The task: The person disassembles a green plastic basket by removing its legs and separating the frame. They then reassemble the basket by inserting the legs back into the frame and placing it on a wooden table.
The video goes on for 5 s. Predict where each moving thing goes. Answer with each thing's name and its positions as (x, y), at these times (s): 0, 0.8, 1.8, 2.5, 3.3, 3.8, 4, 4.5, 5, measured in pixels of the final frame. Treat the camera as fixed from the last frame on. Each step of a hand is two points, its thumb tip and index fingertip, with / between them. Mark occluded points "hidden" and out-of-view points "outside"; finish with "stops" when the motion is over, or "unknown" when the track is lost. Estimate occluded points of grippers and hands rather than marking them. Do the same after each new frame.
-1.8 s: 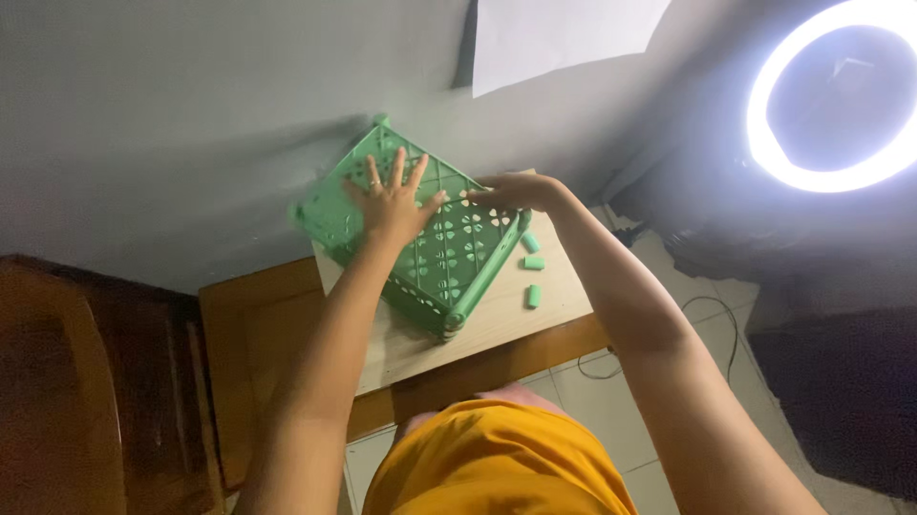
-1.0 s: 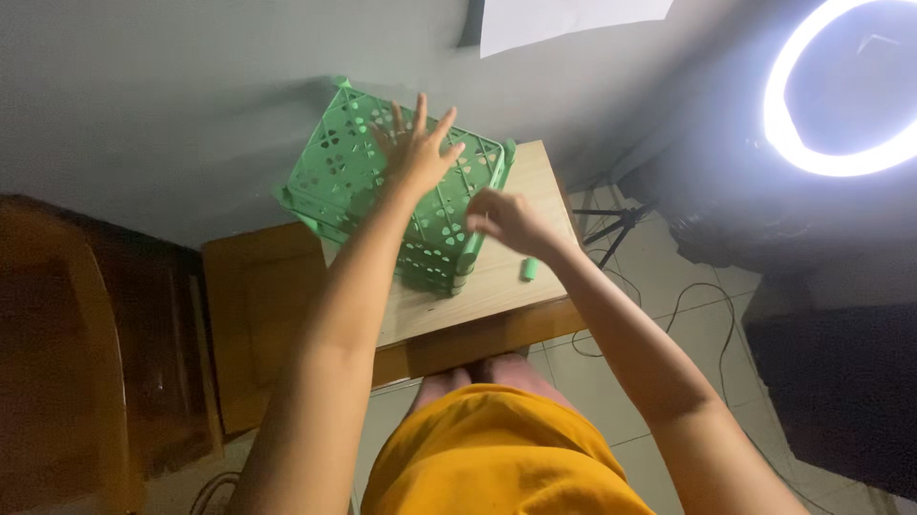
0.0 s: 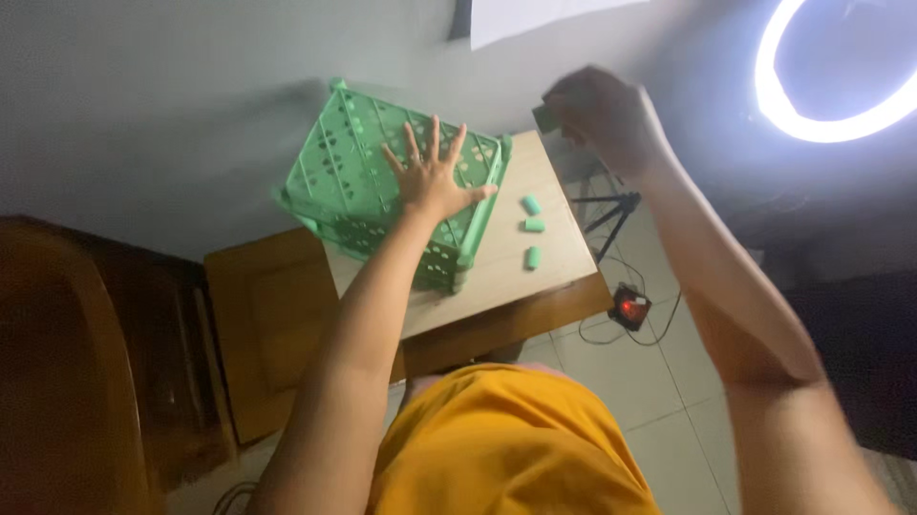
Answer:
green plastic tiered rack: (387, 246) (387, 246) (413, 263) (362, 261) (404, 272) (414, 274) (407, 278) (360, 236) (360, 244)
green perforated plastic tray: (394, 172) (394, 172) (397, 183) (435, 160) (471, 175) (464, 185) (476, 181) (422, 97) (407, 112)
short green foot cap: (546, 117) (514, 236) stops
green plastic leg tube: hidden hidden hidden hidden hidden hidden hidden (333, 89) (317, 105)
green plastic leg tube: hidden hidden hidden (316, 150) (385, 145) (382, 152) (389, 143) (394, 125) (437, 205)
green plastic leg tube: hidden hidden hidden hidden (477, 236) (473, 246) (475, 252) (437, 180) (380, 155)
green plastic leg tube: hidden hidden hidden (483, 284) (509, 284) (505, 291) (518, 288) (482, 243) (462, 212)
left hand: (498, 195)/(463, 125) (492, 174)/(464, 124) (322, 201)/(312, 213) (408, 161)/(383, 148) (421, 121)/(415, 120) (408, 119)/(408, 122) (424, 124)/(410, 123) (415, 144)/(383, 111) (329, 101)/(314, 90)
right hand: (559, 112)/(555, 102) (512, 237)/(517, 240) (467, 153)/(469, 162) (448, 213)/(445, 143) (441, 134)/(444, 70) (420, 121)/(425, 102) (435, 92)/(437, 78) (426, 101)/(430, 73) (467, 177)/(454, 128)

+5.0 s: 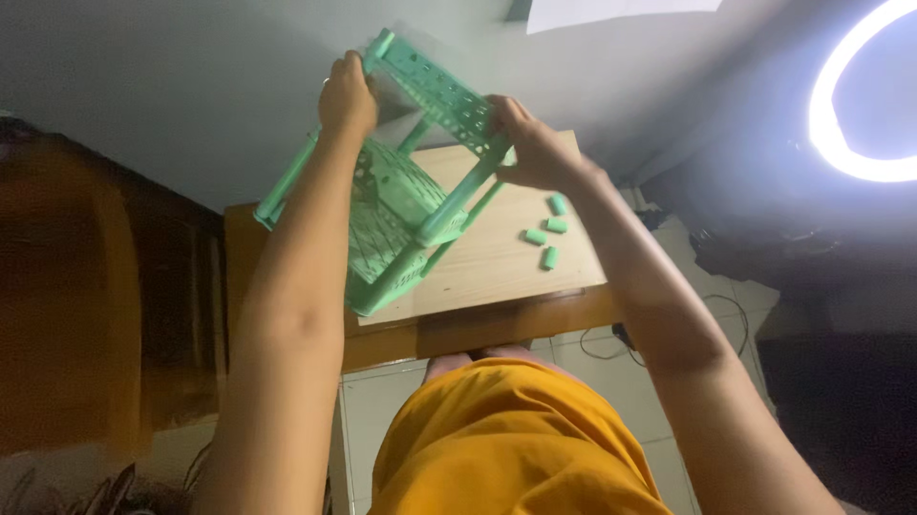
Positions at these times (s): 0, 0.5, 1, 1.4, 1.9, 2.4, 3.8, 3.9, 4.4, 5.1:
green plastic tiered rack: (380, 222) (435, 244) (427, 249) (428, 236) (421, 253) (407, 233) (383, 218) (379, 212) (396, 230) (419, 228)
green perforated plastic tray: (444, 97) (494, 158) (505, 135) (514, 131) (468, 106) (441, 93) (447, 92) (447, 87) (411, 83) (492, 133)
green plastic leg tube: (358, 79) (432, 114) (445, 107) (465, 83) (479, 186) (523, 190) (510, 221) (508, 213) (487, 184) (491, 188)
green plastic leg tube: (461, 193) (525, 240) (530, 240) (543, 231) (548, 232) (508, 185) hidden hidden (406, 140) hidden
green plastic leg tube: (413, 136) hidden hidden hidden (369, 100) (326, 88) (441, 111) (439, 106) (464, 166) (518, 217)
green plastic leg tube: (484, 203) (488, 198) (491, 194) (494, 190) (446, 160) (369, 123) (347, 97) (343, 90) (329, 101) (422, 93)
left hand: (370, 77)/(356, 63) (457, 95)/(445, 93) (472, 105)/(450, 99) (477, 76)/(458, 110) (382, 115)/(344, 87) (339, 82)/(331, 85) (451, 108)/(434, 90) (458, 110)/(435, 93) (339, 84)/(328, 84) (440, 76)/(430, 75)
right hand: (495, 169)/(489, 118) (475, 104)/(465, 60) (496, 47)/(493, 38) (495, 51)/(503, 41) (497, 101)/(518, 67) (522, 133)/(538, 94) (471, 63)/(475, 58) (470, 63)/(475, 55) (472, 101)/(470, 67) (453, 84)/(457, 48)

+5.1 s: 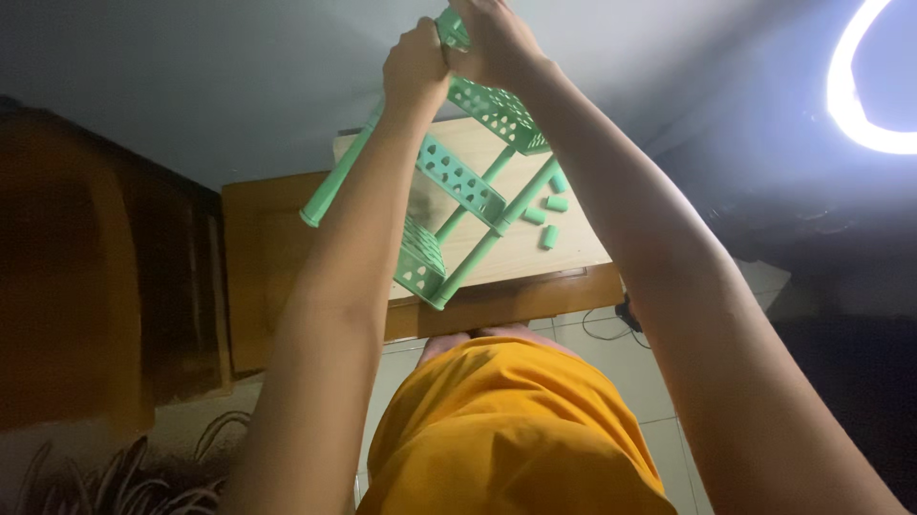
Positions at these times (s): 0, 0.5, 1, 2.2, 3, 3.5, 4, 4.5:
green plastic tiered rack: (423, 207) (423, 211) (401, 214) (407, 185) (441, 175) stops
green perforated plastic tray: (499, 103) (487, 106) (544, 84) (605, 169) (528, 96) (378, 116) (176, 232) (249, 267)
green plastic leg tube: (499, 163) (481, 156) (482, 164) (509, 123) (523, 92) (533, 71) stops
green plastic leg tube: hidden hidden hidden (406, 60) hidden hidden (436, 46) (436, 46)
green plastic leg tube: (527, 193) (520, 192) (515, 185) (425, 263) (457, 236) stops
green plastic leg tube: (423, 60) (412, 60) (385, 54) (294, 174) (340, 185) stops
left hand: (442, 41)/(432, 41) (426, 34)/(422, 35) (410, 41)/(392, 40) (306, 154)/(304, 173) (373, 138)/(349, 123) (278, 137)/(264, 106) (75, 284)/(94, 280) (204, 322)/(198, 327)
right hand: (457, 50)/(460, 10) (453, 24)/(447, 17) (581, 17)/outside (674, 196)/(668, 187) (658, 115)/(620, 104) (477, 143)/(469, 139) (289, 263)/(299, 264) (304, 290)/(312, 292)

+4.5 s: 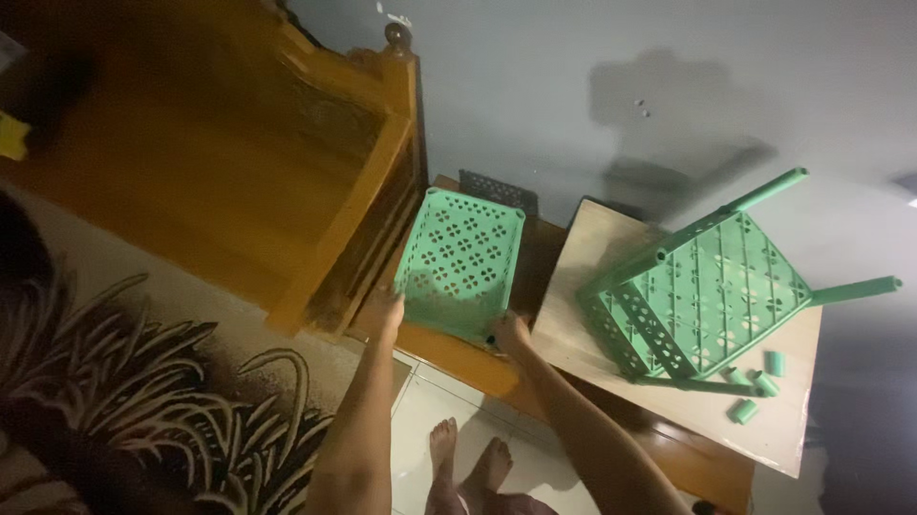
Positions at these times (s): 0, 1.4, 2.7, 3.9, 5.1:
green perforated plastic tray: (458, 265) (463, 282) (491, 303) stops
green plastic leg tube: (855, 290) (855, 290) (855, 290) (860, 364) (806, 424)
left hand: (403, 287)/(388, 284) (412, 307)/(412, 305) (873, 302)/(870, 266) (819, 385)/(829, 337) (800, 390)/(810, 343)
right hand: (495, 321)/(495, 325) (481, 328)/(485, 328) outside (893, 333)/(868, 351) (814, 429)/(822, 411)

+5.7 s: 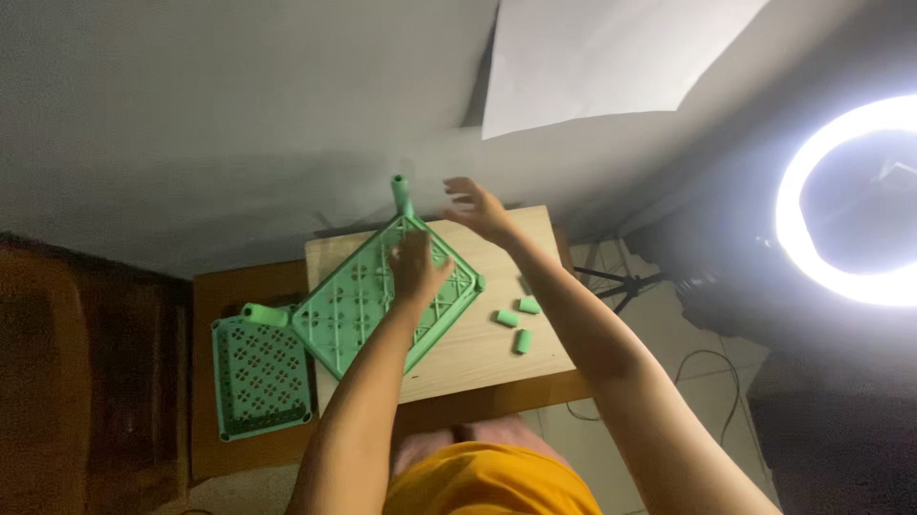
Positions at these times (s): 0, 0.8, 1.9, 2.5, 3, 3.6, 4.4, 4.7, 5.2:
green plastic tiered rack: (384, 303) (388, 315) (388, 315) (388, 315) (393, 314) (366, 326) (407, 285) (396, 278) (396, 278)
green plastic leg tube: (401, 196) (408, 207) (507, 221) (537, 280) (538, 288) stops
green plastic leg tube: hidden hidden hidden hidden hidden (423, 407) (509, 277) (505, 276) (512, 282)
green plastic leg tube: (266, 315) (270, 322) (270, 322) (270, 322) (272, 329) (340, 349) (427, 375) (427, 373) hidden
left hand: (453, 259)/(423, 234) (453, 259)/(397, 229) (451, 268)/(398, 235) (447, 259)/(394, 231) (450, 255)/(397, 221) (367, 252)/(320, 243) (377, 243)/(338, 203) (483, 313)/(478, 262) (481, 322)/(484, 275)
right hand: (444, 211)/(450, 183) (394, 204)/(404, 216) (491, 220)/(498, 221) (547, 276)/(545, 256) (505, 276)/(501, 265) (416, 275)/(417, 269) (492, 266)/(490, 264) (491, 256)/(496, 278) (503, 259)/(498, 276)

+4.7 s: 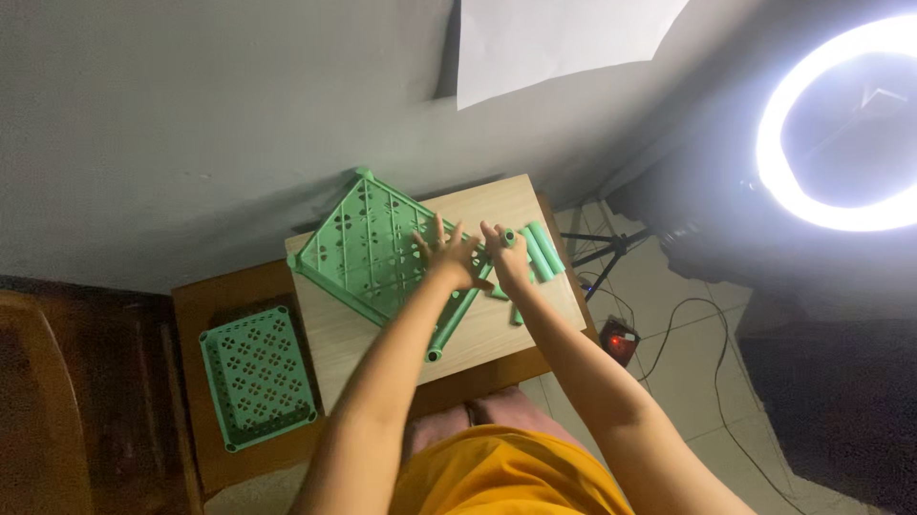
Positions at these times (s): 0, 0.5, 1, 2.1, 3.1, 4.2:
green plastic leg tube: (503, 245) (510, 251) (512, 246) (535, 250) (494, 247) (494, 247)
green plastic leg tube: (434, 352) hidden hidden hidden (436, 353) (466, 278)
left hand: (483, 286)/(473, 235) (482, 295)/(480, 248) (484, 294)/(478, 246) (482, 286)/(475, 244) (475, 276)/(447, 226) (455, 288)/(457, 251)
right hand: (486, 226)/(493, 249) (498, 228)/(494, 246) (496, 230)/(493, 245) (524, 250)/(529, 254) (470, 284)/(453, 305) (446, 265)/(450, 278)

